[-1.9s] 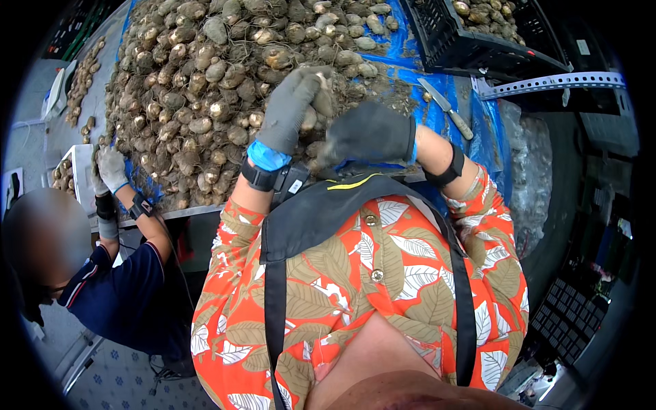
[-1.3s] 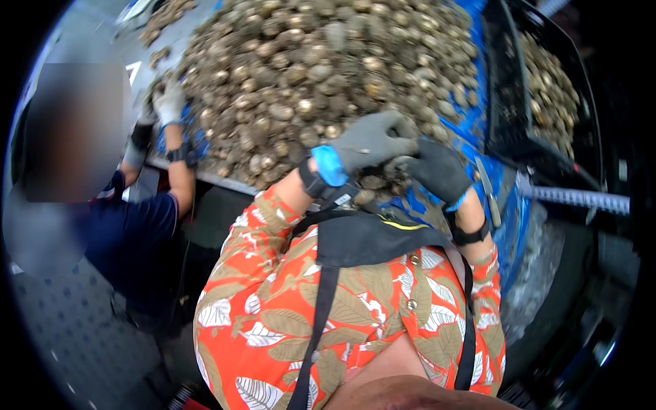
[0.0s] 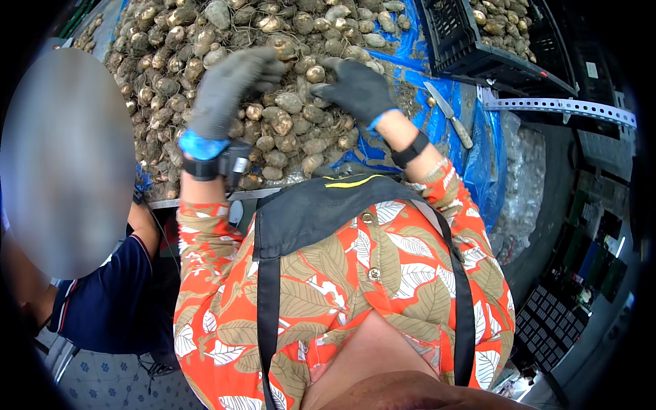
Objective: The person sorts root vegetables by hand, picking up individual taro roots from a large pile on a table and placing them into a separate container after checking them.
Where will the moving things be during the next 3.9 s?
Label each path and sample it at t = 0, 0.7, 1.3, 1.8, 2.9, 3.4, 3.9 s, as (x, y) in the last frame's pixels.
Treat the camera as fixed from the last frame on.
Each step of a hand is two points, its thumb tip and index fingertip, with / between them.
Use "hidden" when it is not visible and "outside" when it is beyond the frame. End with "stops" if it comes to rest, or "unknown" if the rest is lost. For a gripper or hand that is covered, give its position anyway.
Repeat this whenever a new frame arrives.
muddy taro root with pale tip: (316, 74) (332, 88) (339, 86) (336, 86) (337, 83) (342, 94) (327, 93)
left hand: (259, 57)/(271, 53) (334, 100)/(336, 74) (339, 106)/(341, 69) (340, 98)/(335, 64) (346, 94)/(335, 51) (353, 116)/(339, 41) (335, 105)/(331, 37)
right hand: (320, 84)/(328, 69) (347, 121)/(342, 108) (341, 140)/(337, 135) (354, 97)/(350, 68) (373, 77)/(362, 57) (382, 78)/(378, 85) (369, 92)/(362, 88)

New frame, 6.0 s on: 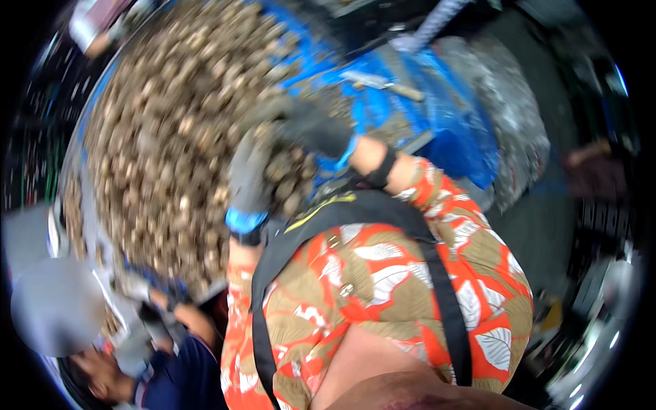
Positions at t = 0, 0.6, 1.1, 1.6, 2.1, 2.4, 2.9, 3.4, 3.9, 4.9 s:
oval taro root with pale end: (265, 131) (258, 136) (241, 137) (255, 136) (250, 138) (245, 143) (256, 141) stops
left hand: (262, 137)/(274, 125) (268, 143)/(250, 124) (252, 146)/(238, 122) (258, 143)/(254, 123) (240, 149)/(252, 126) (235, 151)/(245, 125) (259, 146)/(250, 128) (263, 149)/(247, 128) (254, 151)/(238, 119) (267, 155)/(246, 128)
right hand: (270, 134)/(256, 122) (271, 117)/(272, 123) (294, 158)/(294, 148) (285, 163)/(280, 158) (265, 164)/(266, 147) (282, 143)/(294, 136) (279, 163)/(278, 155) (282, 149)/(281, 146) (264, 128)/(253, 127) (281, 129)/(276, 126)

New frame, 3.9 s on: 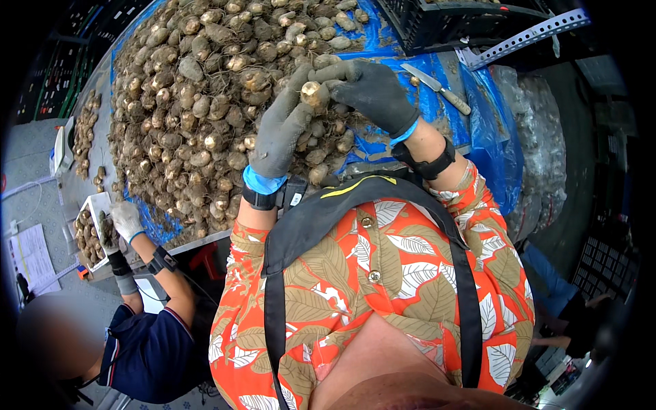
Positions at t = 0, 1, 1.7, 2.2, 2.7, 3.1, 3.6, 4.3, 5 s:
oval taro root with pale end: (314, 94) (314, 98) (313, 102) (316, 105) (306, 105) (318, 104) (255, 124) hidden hidden
left hand: (316, 104)/(303, 68) (320, 114)/(307, 81) (317, 116)/(300, 78) (324, 112)/(295, 66) (312, 112)/(313, 99) (322, 112)/(315, 94) (269, 136)/(279, 113) (142, 113)/(154, 98) (322, 123)/(322, 86)
right hand: (330, 87)/(317, 81) (342, 94)/(337, 90) (335, 90)/(329, 93) (326, 103)/(312, 90) (334, 100)/(325, 95) (326, 69)/(304, 60) (358, 57)/(339, 53) (340, 107)/(331, 95) (342, 108)/(331, 95)

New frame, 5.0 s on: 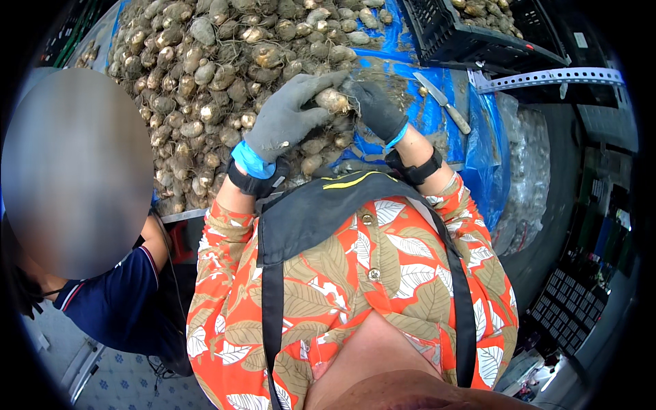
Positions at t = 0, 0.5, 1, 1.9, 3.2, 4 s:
large hairy taro root: (332, 100) (323, 95) (313, 71) (304, 64) (308, 84) (318, 80)
left hand: (331, 115)/(339, 77) (323, 101)/(318, 82) (307, 75)/(321, 75) (301, 76)/(314, 65) (289, 72)/(315, 73) (303, 71)/(322, 67)
right hand: (350, 104)/(342, 88) (338, 105)/(339, 109) (351, 82)/(340, 64) (359, 97)/(361, 84) (351, 71)/(351, 74) (328, 104)/(332, 101)

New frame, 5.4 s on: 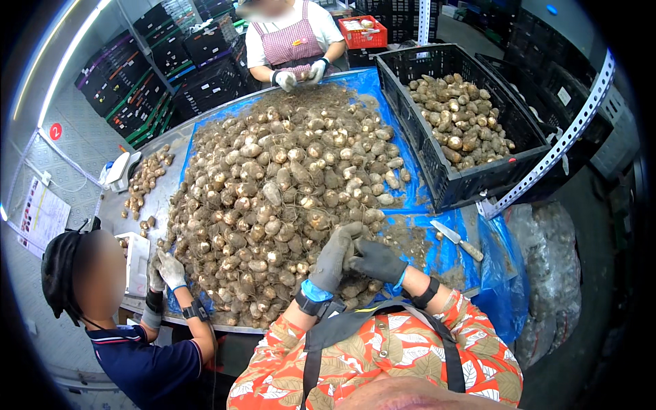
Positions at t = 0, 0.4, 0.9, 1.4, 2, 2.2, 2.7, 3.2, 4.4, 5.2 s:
left hand: (345, 230)/(362, 226) (342, 237)/(348, 239) (305, 245)/(305, 256) (311, 254)/(315, 262) (311, 256)/(315, 262) (307, 258)/(310, 264) (306, 259)/(309, 265) (305, 257)/(306, 264) (322, 245)/(325, 254) (312, 276)/(322, 262)
right hand: (348, 265)/(353, 253) (353, 259)/(364, 251) (404, 251)/(402, 240) (403, 256)/(398, 250) (404, 256)/(398, 249) (402, 256)/(397, 250) (403, 256)/(398, 249) (403, 257)/(397, 248) (361, 186)/(359, 172) (341, 194)/(337, 170)

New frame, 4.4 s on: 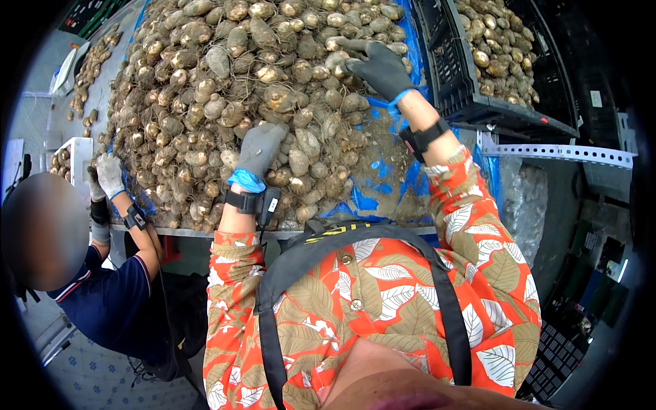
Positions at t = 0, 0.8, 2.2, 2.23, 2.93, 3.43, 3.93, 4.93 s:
small taro root with white tip: (336, 61) (321, 55) (361, 161) (360, 161) (355, 150) (362, 174) (350, 186) (239, 177)
elongated brown taro root: hidden hidden hidden hidden hidden hidden (330, 216) (244, 204)
left hand: (281, 129)/(284, 141) (263, 171)/(278, 154) (363, 169)/(361, 144) (361, 168)/(359, 142) (353, 163)/(348, 139) (358, 181)/(359, 163) (350, 185)/(361, 168) (219, 169)/(238, 159)
right hand: (348, 63)/(348, 45) (318, 66)/(318, 36) (376, 184)/(370, 176) (373, 182)/(366, 174) (352, 209)/(351, 198) (379, 172)/(376, 163) (363, 201)/(361, 200) (313, 140)/(323, 129)

